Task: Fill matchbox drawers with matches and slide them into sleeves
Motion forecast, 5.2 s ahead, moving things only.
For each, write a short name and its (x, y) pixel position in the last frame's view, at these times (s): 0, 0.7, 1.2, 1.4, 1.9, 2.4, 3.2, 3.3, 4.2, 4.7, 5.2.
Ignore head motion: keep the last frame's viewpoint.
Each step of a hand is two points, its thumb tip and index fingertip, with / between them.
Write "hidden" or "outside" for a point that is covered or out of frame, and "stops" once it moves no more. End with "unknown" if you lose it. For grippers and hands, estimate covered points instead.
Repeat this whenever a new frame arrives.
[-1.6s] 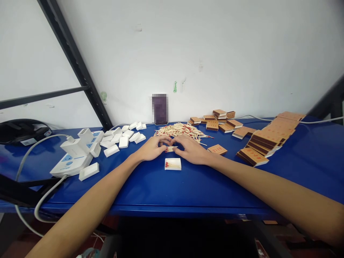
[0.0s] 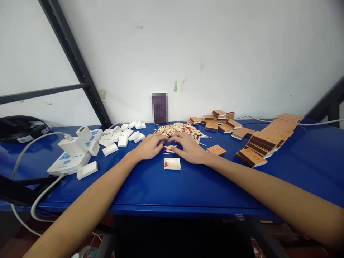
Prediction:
left hand: (162, 143)/(170, 143) (162, 144)/(170, 142) (163, 143)/(169, 143) (163, 143)/(169, 143) (162, 144)/(169, 146) (170, 151)/(168, 147) (170, 151)/(170, 150) (170, 150)/(170, 150) (171, 150)/(166, 151) stops
right hand: (172, 147)/(168, 143) (173, 146)/(170, 141) (174, 145)/(170, 140) (174, 144)/(171, 138) (174, 143)/(171, 138) (181, 147)/(180, 150) (177, 149)/(177, 149) (177, 148)/(176, 148) (174, 151)/(175, 152) stops

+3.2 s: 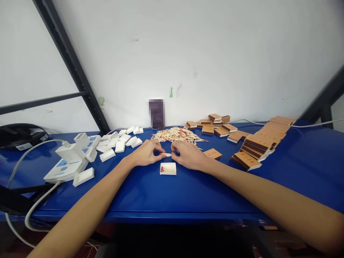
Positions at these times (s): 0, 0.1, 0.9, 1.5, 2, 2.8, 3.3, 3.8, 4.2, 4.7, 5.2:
small bunch of red-tipped matches: (167, 155) (167, 155) (168, 154) (167, 154) (167, 154) (169, 157) (168, 164) (168, 165) (168, 166) (169, 166) (169, 163)
left hand: (167, 155)/(167, 155) (167, 155)/(167, 155) (168, 154)/(163, 156) (167, 155)/(164, 155) (168, 155)/(163, 157) (169, 158)/(162, 162) (168, 169)/(164, 170) (166, 174)/(167, 169) (167, 175)/(168, 168) (167, 175)/(167, 168) (166, 171)/(167, 166)
right hand: (174, 153)/(174, 153) (174, 153)/(173, 153) (171, 155)/(172, 156) (168, 154)/(172, 155) (170, 154)/(172, 156) (171, 158)/(176, 161) (171, 165)/(174, 170) (170, 168)/(174, 172) (174, 170)/(174, 172) (173, 165)/(173, 169) (175, 163)/(170, 161)

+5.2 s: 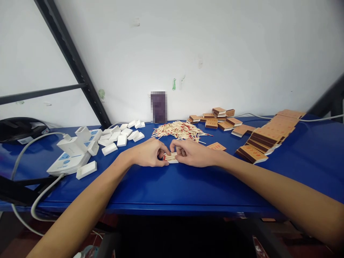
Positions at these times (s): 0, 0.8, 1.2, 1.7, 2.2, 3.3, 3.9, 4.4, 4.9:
left hand: (168, 165)/(169, 159) (157, 135)/(153, 142) (161, 139)/(164, 133) (163, 144)/(169, 144) (162, 144)/(169, 145) (161, 143)/(166, 144) (165, 144)/(167, 148) (168, 146)/(170, 146) (168, 146)/(171, 145)
right hand: (178, 157)/(173, 154) (184, 142)/(178, 139) (180, 142)/(175, 139) (177, 146)/(171, 144) (175, 146)/(173, 144) (180, 145)/(174, 146) (176, 146)/(174, 148) (174, 148)/(170, 150) (174, 148)/(173, 149)

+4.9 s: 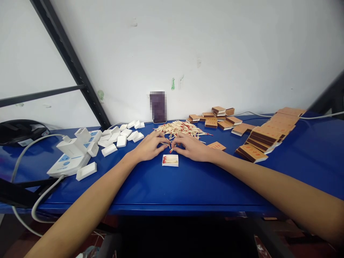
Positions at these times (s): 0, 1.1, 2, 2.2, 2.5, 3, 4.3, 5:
left hand: (167, 146)/(170, 145) (167, 146)/(170, 147) (161, 146)/(167, 148) (161, 146)/(165, 149) (162, 147)/(166, 150) (162, 148)/(168, 150) (160, 142)/(164, 142) (156, 143)/(166, 141)

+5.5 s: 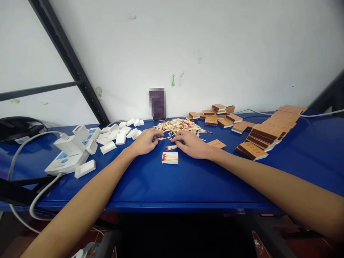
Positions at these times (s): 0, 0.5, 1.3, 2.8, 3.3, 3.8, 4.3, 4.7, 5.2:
left hand: (156, 139)/(165, 137) (156, 139)/(164, 137) (158, 139)/(165, 139) (159, 144)/(163, 143) (157, 142)/(160, 144) (158, 144)/(158, 145) (157, 142)/(157, 143) (165, 141)/(165, 144) (169, 145)/(170, 149)
right hand: (176, 142)/(170, 143) (177, 139)/(170, 142) (172, 142)/(171, 143) (174, 140)/(169, 141) (177, 140)/(168, 143) (177, 141)/(173, 145) (171, 144)/(169, 144) (171, 146)/(169, 146) (171, 150)/(169, 145)

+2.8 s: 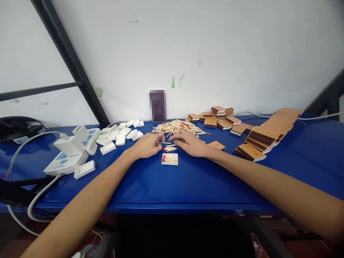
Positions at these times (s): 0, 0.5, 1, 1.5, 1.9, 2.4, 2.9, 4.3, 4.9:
left hand: (159, 145)/(163, 144) (157, 143)/(160, 146) (158, 145)/(158, 146) (157, 143)/(157, 144) (165, 143)/(165, 146) (169, 146)/(169, 150) (170, 147)/(170, 148) (169, 147)/(168, 149) (164, 146)/(166, 148)
right hand: (174, 141)/(168, 142) (177, 142)/(168, 144) (177, 142)/(173, 146) (171, 145)/(169, 146) (171, 147)/(169, 147) (171, 151)/(169, 147) (171, 148)/(170, 148) (173, 146)/(173, 148) (173, 147)/(175, 149)

